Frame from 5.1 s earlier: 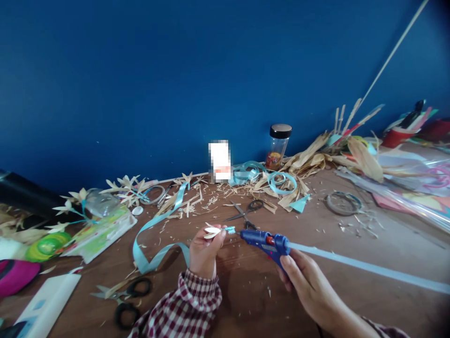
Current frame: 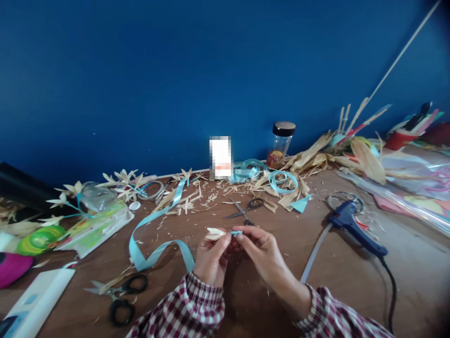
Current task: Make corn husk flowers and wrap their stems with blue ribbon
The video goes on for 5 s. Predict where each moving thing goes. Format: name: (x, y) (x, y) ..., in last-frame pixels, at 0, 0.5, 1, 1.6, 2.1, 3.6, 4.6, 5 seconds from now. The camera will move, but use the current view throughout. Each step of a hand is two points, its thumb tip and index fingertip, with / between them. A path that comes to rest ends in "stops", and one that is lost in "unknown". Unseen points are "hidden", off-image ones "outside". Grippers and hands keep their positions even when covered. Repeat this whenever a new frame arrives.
blue hot glue gun: (349, 221) (349, 221) (349, 221) (349, 221) (349, 221) (349, 221) (351, 214) (386, 208)
corn husk flower with blue-wrapped stem: (219, 234) (220, 233) (223, 240) (222, 234) (226, 242) (225, 232) (222, 227) (221, 226)
left hand: (231, 233)/(225, 232) (230, 233)/(225, 232) (235, 238)/(229, 239) (232, 234)/(226, 233) (236, 241)/(233, 241) (233, 236)/(229, 230) (230, 232)/(224, 227) (229, 230)/(222, 225)
right hand: (237, 236)/(234, 231) (239, 234)/(235, 228) (239, 235)/(238, 234) (241, 235)/(237, 229) (245, 234)/(242, 234) (244, 230)/(241, 239) (366, 229)/(364, 219) (401, 221)/(381, 218)

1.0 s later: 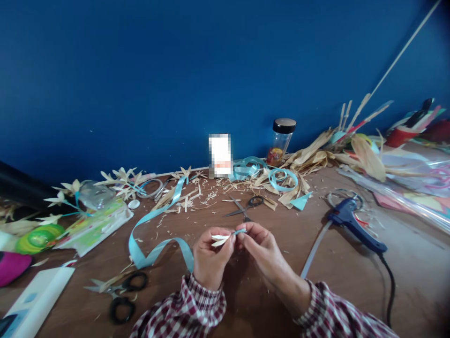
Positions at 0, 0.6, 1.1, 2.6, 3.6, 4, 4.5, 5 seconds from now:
blue hot glue gun: (349, 217) (349, 217) (349, 217) (349, 217) (350, 211) (386, 205) (283, 233) (273, 233)
corn husk flower with blue-wrapped stem: (223, 238) (221, 232) (226, 240) (225, 230) (221, 225) stops
left hand: (235, 236)/(229, 237) (231, 232)/(225, 231) (235, 239)/(233, 239) (233, 234)/(229, 228) (230, 230)/(223, 225) (229, 228)/(222, 223) (225, 225)/(218, 214) (229, 229)/(222, 219)
right hand: (238, 233)/(238, 232) (241, 233)/(237, 227) (244, 232)/(242, 232) (243, 228)/(241, 237) (366, 227)/(364, 216) (401, 218)/(381, 215) (291, 242)/(289, 261) (277, 240)/(279, 257)

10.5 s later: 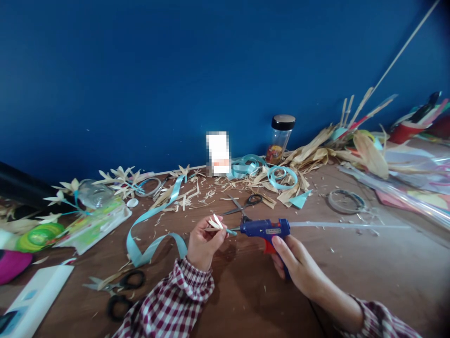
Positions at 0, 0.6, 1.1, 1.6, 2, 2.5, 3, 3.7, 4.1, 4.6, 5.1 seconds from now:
right hand: (274, 238)/(275, 253) (275, 238)/(276, 254) (276, 236)/(277, 251) (276, 236)/(277, 251) (276, 235)/(277, 250) (278, 234)/(277, 249) (274, 242)/(271, 253) (274, 241)/(276, 258) (274, 240)/(277, 260) (273, 242)/(278, 263) (273, 241)/(280, 264)

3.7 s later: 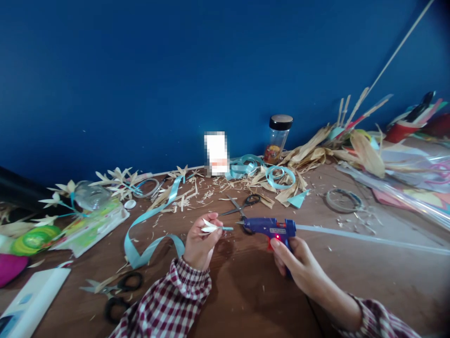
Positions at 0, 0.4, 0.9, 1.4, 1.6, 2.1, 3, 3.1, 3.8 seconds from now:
blue hot glue gun: (275, 230) (276, 230) (273, 232) (275, 230) (271, 232) (351, 199) (351, 207) stops
corn husk flower with blue-wrapped stem: (212, 227) (213, 228) (212, 227) (213, 228) (213, 229) (215, 227) (215, 228) (216, 229) (204, 254)
left hand: (222, 229)/(215, 216) (223, 229)/(215, 216) (222, 228)/(215, 216) (225, 230)/(217, 217) (224, 230)/(216, 217) (225, 228)/(217, 217) (226, 229)/(218, 217) (226, 229)/(219, 217) (214, 261)/(212, 236)
right hand: (272, 240)/(275, 258) (273, 240)/(275, 260) (271, 242)/(276, 263) (271, 241)/(278, 263) (270, 241)/(276, 261) (363, 220)/(356, 205) (377, 220)/(370, 201) (361, 222)/(352, 204) (223, 264)/(225, 267)

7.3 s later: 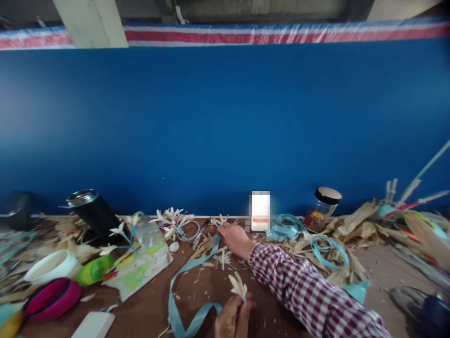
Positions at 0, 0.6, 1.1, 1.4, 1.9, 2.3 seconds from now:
corn husk flower with blue-wrapped stem: (239, 287) (241, 289) (244, 290) (246, 289) stops
plain corn husk flower: (223, 221) (223, 221) (223, 221) (221, 222) (219, 230) (220, 234)
left hand: (247, 302)/(250, 301) (244, 304)/(247, 314) (247, 304)/(249, 314) (249, 303)/(251, 311) (249, 304)/(252, 310) (256, 306)/(251, 310)
right hand: (225, 234)/(219, 233) (200, 220)/(196, 211) (216, 247)/(214, 245) (227, 230)/(227, 225) (222, 236)/(225, 234) (272, 270)/(267, 258)

